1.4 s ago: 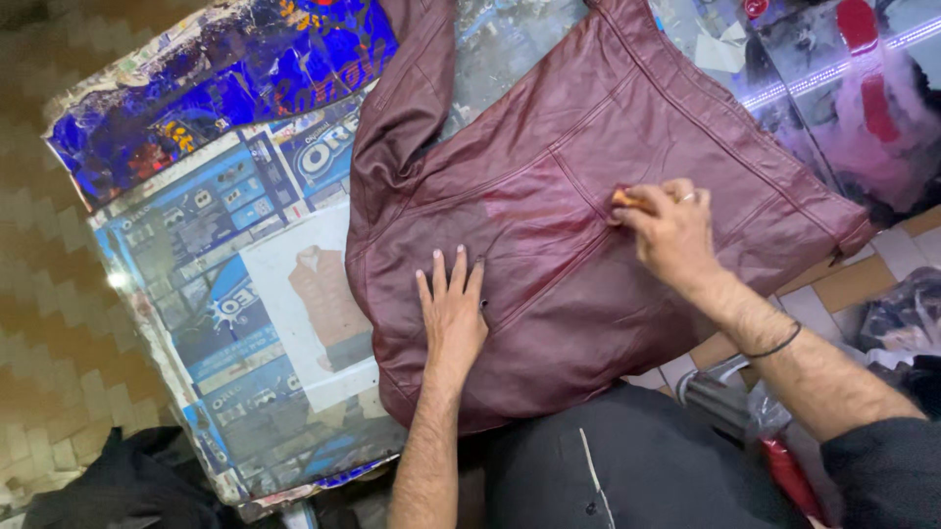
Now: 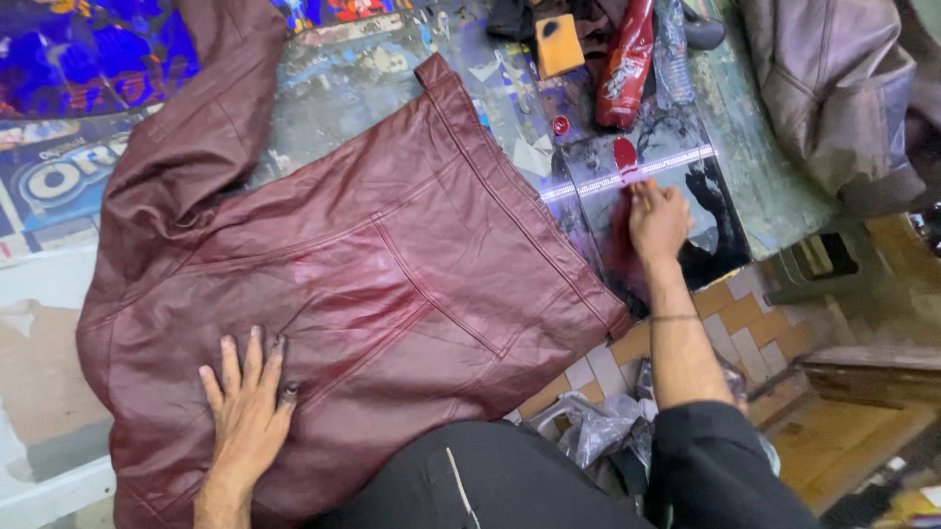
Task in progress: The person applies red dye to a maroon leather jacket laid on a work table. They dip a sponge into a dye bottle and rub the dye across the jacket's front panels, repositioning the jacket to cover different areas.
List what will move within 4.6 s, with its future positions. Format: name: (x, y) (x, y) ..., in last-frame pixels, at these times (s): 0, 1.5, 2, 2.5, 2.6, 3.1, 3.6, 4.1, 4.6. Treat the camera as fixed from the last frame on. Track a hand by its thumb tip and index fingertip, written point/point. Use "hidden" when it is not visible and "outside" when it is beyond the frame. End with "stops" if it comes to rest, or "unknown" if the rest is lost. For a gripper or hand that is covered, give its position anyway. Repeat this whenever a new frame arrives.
orange sponge stained with red dye: (635, 191) (445, 329) (280, 362) (272, 329) (238, 339) (284, 288) (268, 273) (211, 256) (188, 305)
left hand: (296, 390)/(279, 338) (250, 399)/(247, 352) (181, 437)/(179, 374) (169, 436)/(162, 365) (169, 432)/(161, 360) (155, 380)/(173, 348) (149, 333)/(137, 251) (134, 342)/(109, 248) (118, 343)/(103, 258)
right hand: (639, 195)/(642, 187) (471, 331)/(461, 307) (289, 394)/(271, 381) (267, 362)/(248, 352) (262, 350)/(243, 334) (279, 322)/(261, 308) (261, 298)/(250, 289) (213, 279)/(204, 269) (220, 311)/(206, 301)

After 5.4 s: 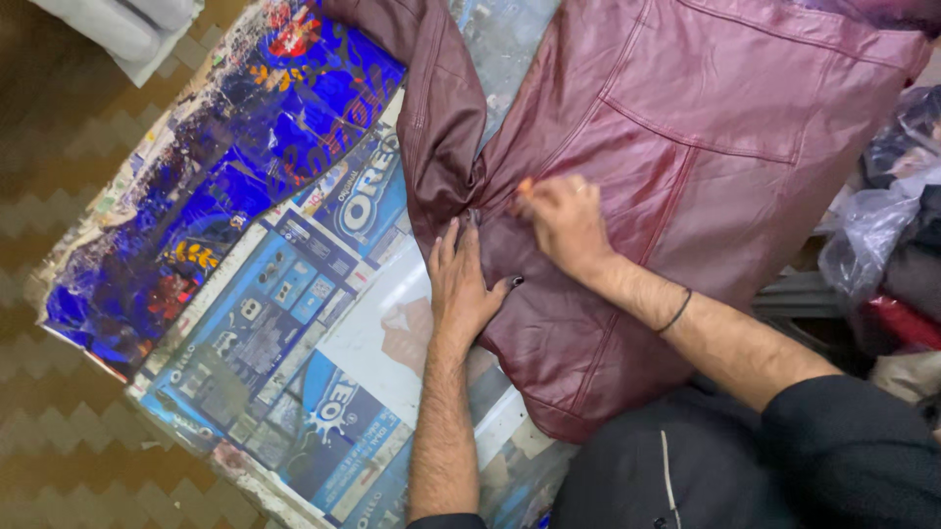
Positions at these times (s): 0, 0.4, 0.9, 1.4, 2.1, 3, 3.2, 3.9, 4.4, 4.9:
orange sponge stained with red dye: (526, 190) (523, 214) (540, 156) (597, 204) (574, 274) (615, 298) (609, 319) (616, 315) (666, 225) (671, 213)
left hand: (511, 281)/(471, 223) (501, 284)/(455, 226) (492, 286)/(447, 227) (545, 317)/(501, 260) (552, 316)/(505, 255) (581, 358)/(546, 296) (577, 376)/(536, 318) (589, 378)/(541, 323) (597, 383)/(552, 341) (602, 378)/(557, 333)
right hand: (542, 205)/(529, 191) (555, 208)/(535, 211) (547, 182)/(533, 174) (597, 237)/(582, 239) (609, 273)/(581, 269) (639, 313)/(613, 305) (642, 323)/(619, 307) (633, 317)/(621, 307) (678, 233)/(661, 236) (693, 221)/(680, 211)

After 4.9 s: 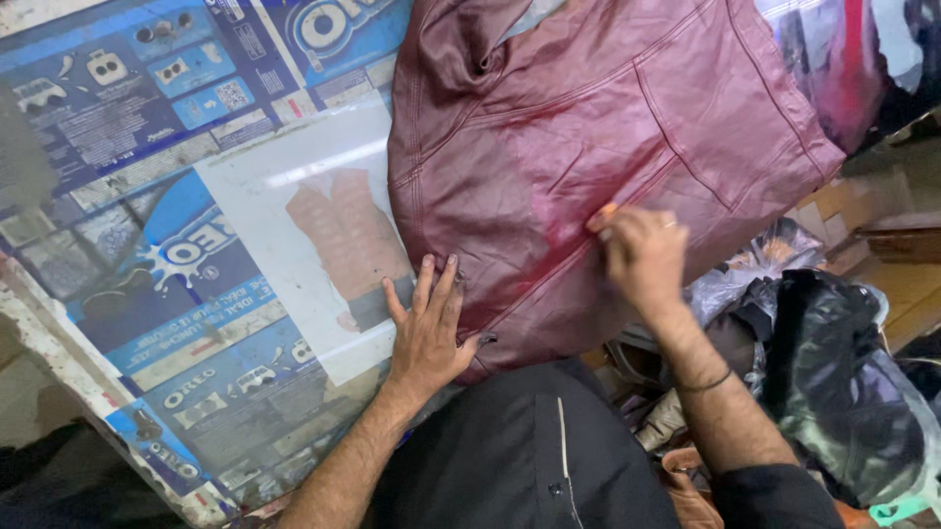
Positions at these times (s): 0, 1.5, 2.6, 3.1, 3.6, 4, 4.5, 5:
orange sponge stained with red dye: (601, 219) (524, 265) (581, 214) (527, 165) (497, 178) (499, 111) (487, 184) (486, 272)
left hand: (479, 339)/(461, 284) (488, 330)/(475, 270) (497, 313)/(476, 241) (466, 313)/(456, 244) (447, 240)/(452, 201) (436, 184)/(433, 134) (437, 180)/(443, 132) (440, 185)/(446, 137)
right hand: (614, 234)/(610, 221) (552, 272)/(532, 258) (558, 243)/(552, 228) (519, 192)/(511, 185) (518, 190)/(505, 177) (494, 141)/(480, 137) (500, 206)/(477, 197) (512, 281)/(481, 268)

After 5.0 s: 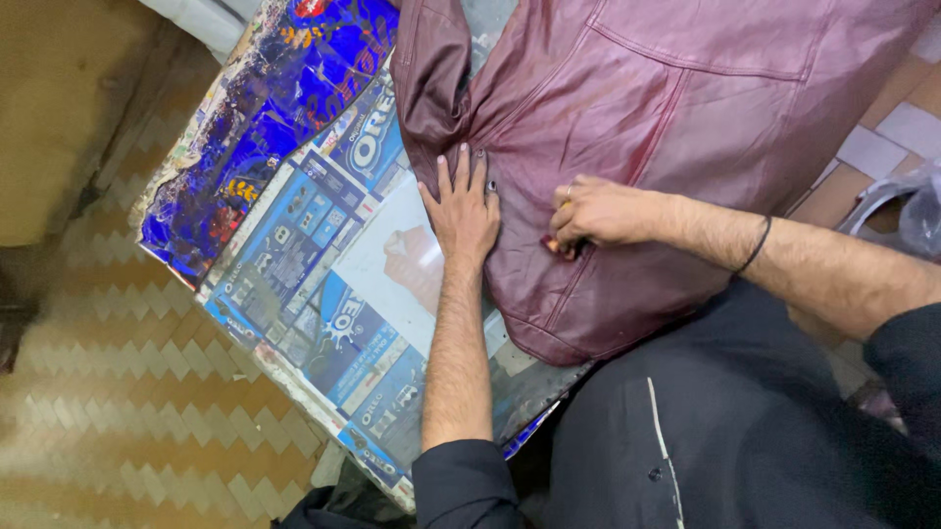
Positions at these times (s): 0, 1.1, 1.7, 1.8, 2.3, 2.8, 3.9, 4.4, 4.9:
maroon leather jacket: (617, 106) (617, 106) (617, 106) (617, 106) (617, 106) (617, 106) (659, 11) (649, 29) (636, 69)
orange sponge stained with red dye: (556, 244) (543, 105) outside outside outside outside outside outside (740, 36)
left hand: (492, 192)/(480, 154) (508, 173)/(496, 135) (542, 150)/(524, 109) (544, 146)/(527, 103) (549, 140)/(530, 98) (605, 125)/(569, 105) (559, 207)/(532, 210) (532, 195)/(518, 202) (489, 202)/(472, 179)
right hand: (583, 242)/(551, 242) (559, 111)/(542, 110) outside outside outside outside outside outside (755, 37)/(757, 2)

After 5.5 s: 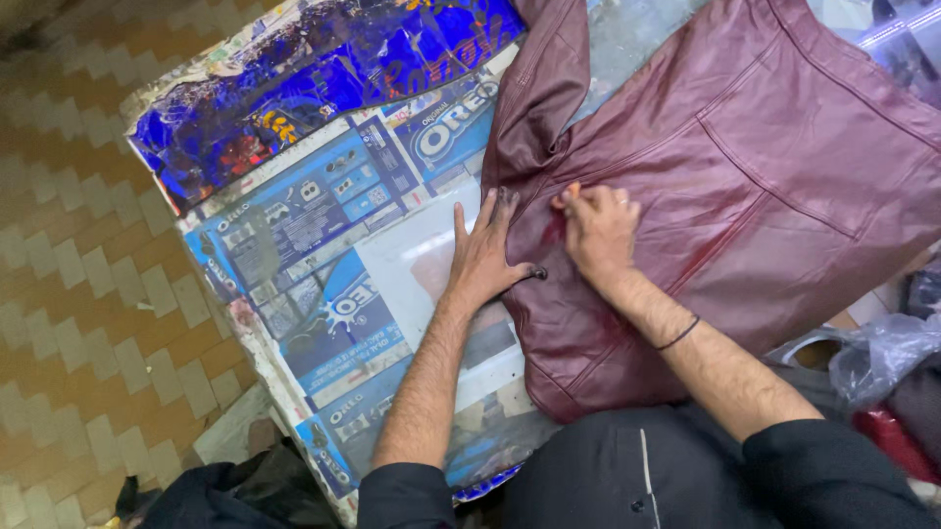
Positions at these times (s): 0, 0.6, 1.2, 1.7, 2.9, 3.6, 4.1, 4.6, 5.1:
orange sponge stained with red dye: (568, 195) (530, 208) (550, 217) (553, 188) (592, 203) (524, 202) (540, 240) (531, 203) (615, 178)
left hand: (539, 276)/(510, 194) (534, 277)/(508, 196) (516, 284)/(490, 220) (524, 279)/(488, 208) (512, 215)/(483, 204) (491, 206)/(491, 208) (482, 209)/(484, 208) (479, 213)/(481, 212) (482, 223)/(478, 219)
right hand: (571, 213)/(562, 200) (544, 221)/(532, 208) (558, 231)/(553, 216) (553, 201)/(547, 188) (586, 206)/(588, 181) (529, 221)/(520, 207) (556, 251)/(535, 240) (541, 215)/(537, 199) (609, 202)/(608, 187)

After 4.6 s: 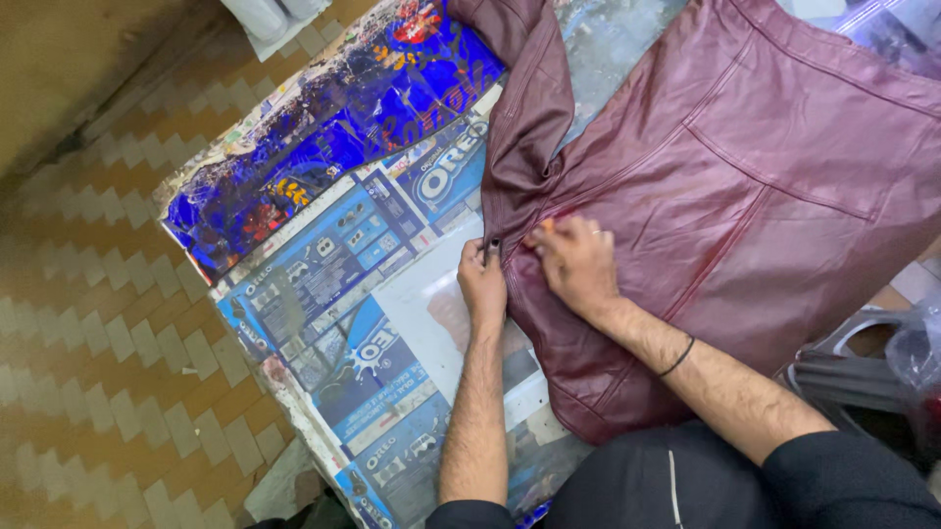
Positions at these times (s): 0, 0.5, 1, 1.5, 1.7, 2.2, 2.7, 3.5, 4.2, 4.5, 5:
orange sponge stained with red dye: (541, 229) (620, 194) (581, 270) (567, 272) (597, 259) (528, 265) (526, 298) (520, 281) (538, 331) (527, 307) (533, 276)
left hand: (493, 244)/(495, 243) (497, 254)/(493, 251) (496, 284)/(475, 275) (500, 281)/(477, 272) (512, 294)/(477, 283) (499, 291)/(475, 280) (497, 293)/(471, 274) (510, 313)/(477, 294) stops
right hand: (553, 239)/(547, 225) (618, 218)/(615, 203) (593, 286)/(577, 283) (588, 280)/(569, 273) (602, 277)/(586, 267) (543, 283)/(528, 283) (545, 313)/(521, 309) (546, 298)/(524, 291) (562, 336)/(540, 332) (550, 315)/(527, 313) (551, 292)/(527, 291)

